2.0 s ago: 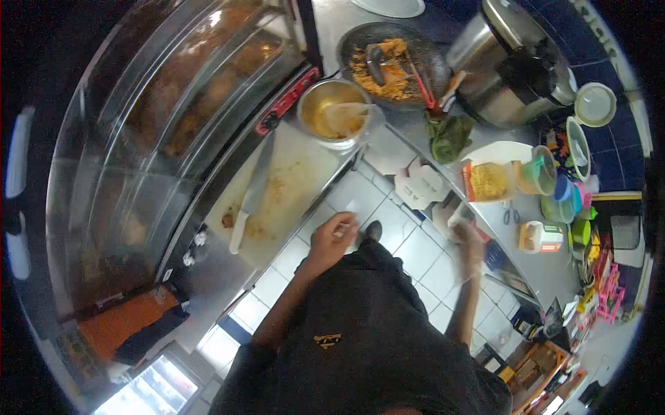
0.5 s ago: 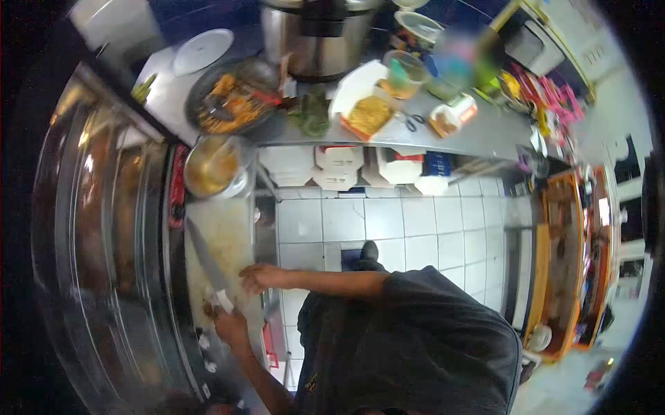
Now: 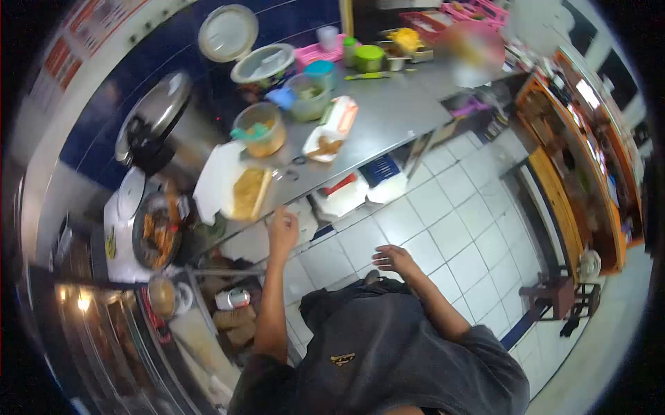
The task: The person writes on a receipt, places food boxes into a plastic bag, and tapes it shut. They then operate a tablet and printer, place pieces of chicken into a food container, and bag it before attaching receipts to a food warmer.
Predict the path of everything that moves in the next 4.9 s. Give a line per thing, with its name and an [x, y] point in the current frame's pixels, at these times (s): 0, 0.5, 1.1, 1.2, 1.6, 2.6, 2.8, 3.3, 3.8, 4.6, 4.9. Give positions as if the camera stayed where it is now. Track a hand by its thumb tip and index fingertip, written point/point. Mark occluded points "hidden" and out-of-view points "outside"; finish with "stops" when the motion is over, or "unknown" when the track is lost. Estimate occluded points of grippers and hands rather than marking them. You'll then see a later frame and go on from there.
small orange, green and white chicken box: [329, 132] [346, 126] [432, 81] [437, 76] [447, 65] [455, 64] [451, 66] [450, 66] [452, 64] [452, 63] [478, 39]
left hand: [294, 213]/[287, 206] [330, 136]/[324, 136] [431, 96]/[430, 97] [438, 90]/[436, 91] [436, 66]/[429, 68] [456, 79]/[454, 67] [455, 79]/[452, 68] [455, 80]/[453, 68] [461, 78]/[452, 66] [456, 71]/[440, 58] [480, 46]/[464, 32]
right hand: [385, 246]/[376, 247] [474, 207]/[466, 206] [479, 108]/[474, 111] [476, 95]/[472, 97] [450, 59]/[451, 59] [465, 74]/[461, 70] [462, 81]/[460, 78] [459, 75]/[456, 74] [472, 62]/[472, 63] [490, 45]/[490, 35] [473, 33]/[471, 29]

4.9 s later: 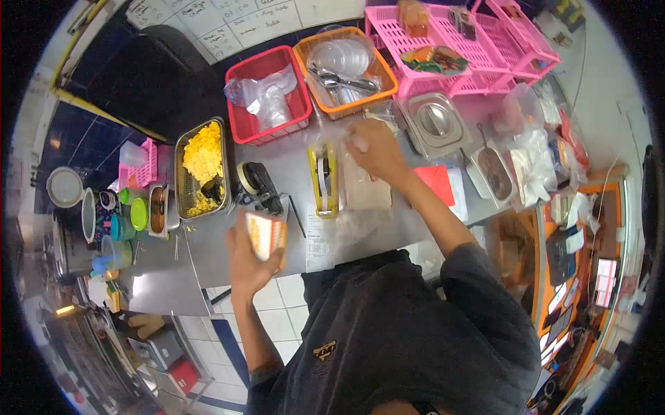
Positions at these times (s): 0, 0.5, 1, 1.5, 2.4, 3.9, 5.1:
small orange, green and white chicken box: [265, 238] [351, 185] [360, 204] [369, 166] [373, 159] [396, 220] [407, 262]
clear plastic bag: [364, 178] [371, 166] [374, 167] [374, 156] [373, 160] [389, 206] [406, 262]
large red and white food box: [366, 183] [366, 183] [366, 183] hidden hidden [390, 225] [351, 279]
left hand: [275, 249]/[238, 207] [353, 208]/[333, 149] [361, 222]/[351, 163] [379, 170]/[359, 140] [371, 203]/[381, 190] [394, 206]/[398, 196] [341, 231]/[361, 221]
right hand: [350, 144]/[348, 128] [377, 139]/[371, 117] [377, 113]/[378, 124] [385, 96]/[385, 101] [380, 117]/[383, 117] [410, 222]/[422, 194] [415, 246]/[428, 254]

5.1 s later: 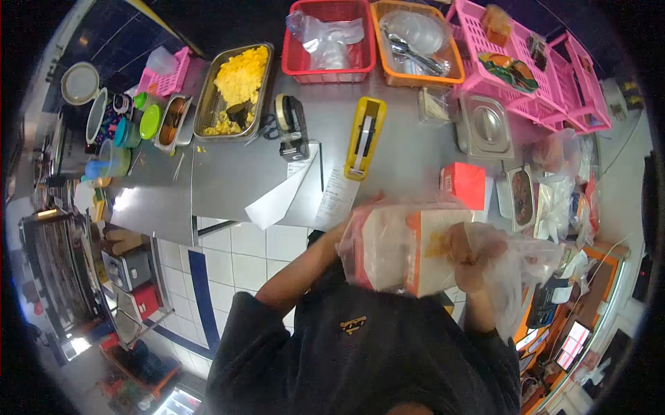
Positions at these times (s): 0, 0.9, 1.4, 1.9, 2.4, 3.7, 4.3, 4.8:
small orange, green and white chicken box: [436, 249] [257, 233] [182, 205] [183, 200] [177, 206] stops
clear plastic bag: [426, 249] [231, 231] [187, 203] [190, 196] [187, 201] [192, 194] [188, 185] [195, 186]
large red and white food box: [364, 249] [237, 233] [189, 210] [191, 205] [188, 209] hidden hidden hidden
small orange and white food box: [384, 247] [235, 247] [188, 213] [192, 208] [189, 211] hidden hidden hidden
thin white twist tie: [179, 164] [179, 164] [177, 167] [175, 169] [176, 173] [203, 187] [216, 186] [225, 185]
left hand: [378, 194]/[396, 192] [259, 173]/[288, 174] [174, 169]/[166, 167] [169, 173]/[169, 172] [169, 177]/[170, 175] [194, 187]/[194, 187] [214, 187]/[216, 185] [209, 193]/[209, 190]
right hand: [459, 235]/[458, 248] [259, 187]/[289, 237] [209, 172]/[217, 175] [209, 170]/[210, 175] [201, 175]/[199, 171] [205, 179]/[205, 173] [210, 188]/[217, 182] [226, 182]/[228, 177]

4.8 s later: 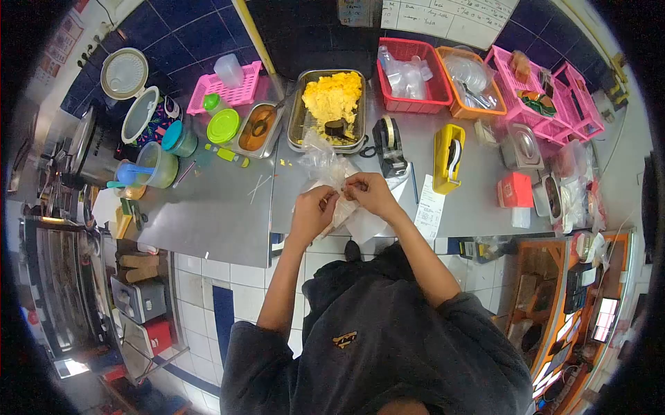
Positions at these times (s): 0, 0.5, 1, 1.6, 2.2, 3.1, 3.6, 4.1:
clear plastic bag: [332, 182] [331, 185] [330, 185] [330, 185] [329, 183] [330, 200] [325, 198] [325, 198]
left hand: [335, 194]/[334, 192] [336, 193]/[334, 193] [336, 195]/[335, 194] [338, 195]/[336, 194] [340, 198]/[338, 198] [305, 200]/[305, 190] [375, 224]/[378, 220] [429, 208]/[441, 221]
right hand: [345, 187]/[343, 184] [346, 183]/[342, 182] [346, 187]/[342, 185] [346, 187]/[342, 184] [347, 194]/[347, 193] [350, 207]/[350, 193] [433, 230]/[431, 238] [461, 219]/[458, 226]

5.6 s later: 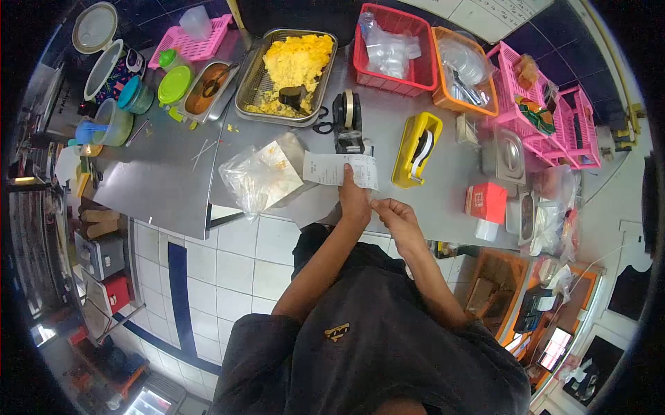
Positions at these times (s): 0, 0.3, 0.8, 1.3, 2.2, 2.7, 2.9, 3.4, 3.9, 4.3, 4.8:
printed paper receipt: [341, 170] [346, 177] [345, 174] [349, 172] [349, 190] [324, 194] [310, 189] [333, 167] [285, 178] [303, 169] [309, 164]
piece of clear tape: hidden hidden hidden hidden [354, 152] [349, 167] [334, 162] hidden hidden hidden hidden
left hand: [346, 163]/[354, 158] [343, 170]/[362, 164] [342, 166]/[364, 164] [361, 167]/[365, 163] [361, 183]/[363, 181] [342, 215]/[339, 211] [318, 220]/[317, 207] [297, 227]/[303, 195] [272, 210]/[270, 205] [294, 202]/[292, 195] [301, 194]/[294, 180]
right hand: [373, 199]/[370, 206] [369, 202]/[368, 209] [368, 203]/[364, 209] [369, 209]/[366, 215] [352, 153]/[352, 157] [354, 158]/[348, 158] [336, 158]/[331, 159] [338, 166]/[334, 162] [308, 160]/[306, 158] [322, 146]/[321, 147] [330, 151]/[328, 152]

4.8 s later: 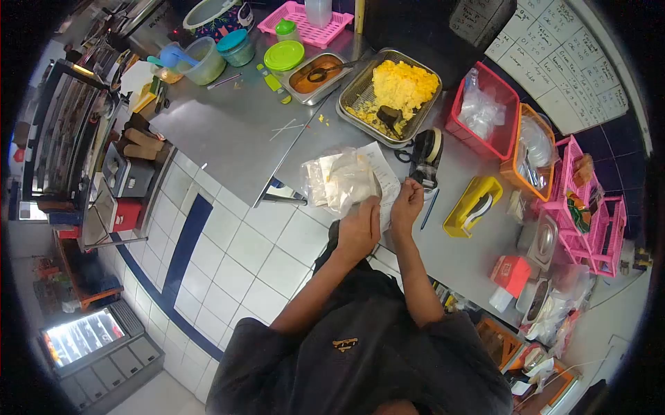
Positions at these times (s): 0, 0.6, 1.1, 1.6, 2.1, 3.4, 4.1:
printed paper receipt: [382, 182] [379, 178] [398, 189] [411, 185] [387, 160] [367, 172] [375, 179]
left hand: [376, 205]/[375, 191] [371, 203]/[369, 194] [379, 217]/[381, 211] [388, 206]/[391, 188] [368, 186]/[361, 157] [334, 196]/[328, 186] [323, 184]/[319, 185]
right hand: [407, 179]/[405, 179] [410, 172]/[408, 171] [429, 187]/[427, 187] [444, 185]/[444, 183] [424, 156]/[422, 154] [390, 171]/[389, 172] [377, 177]/[378, 177]

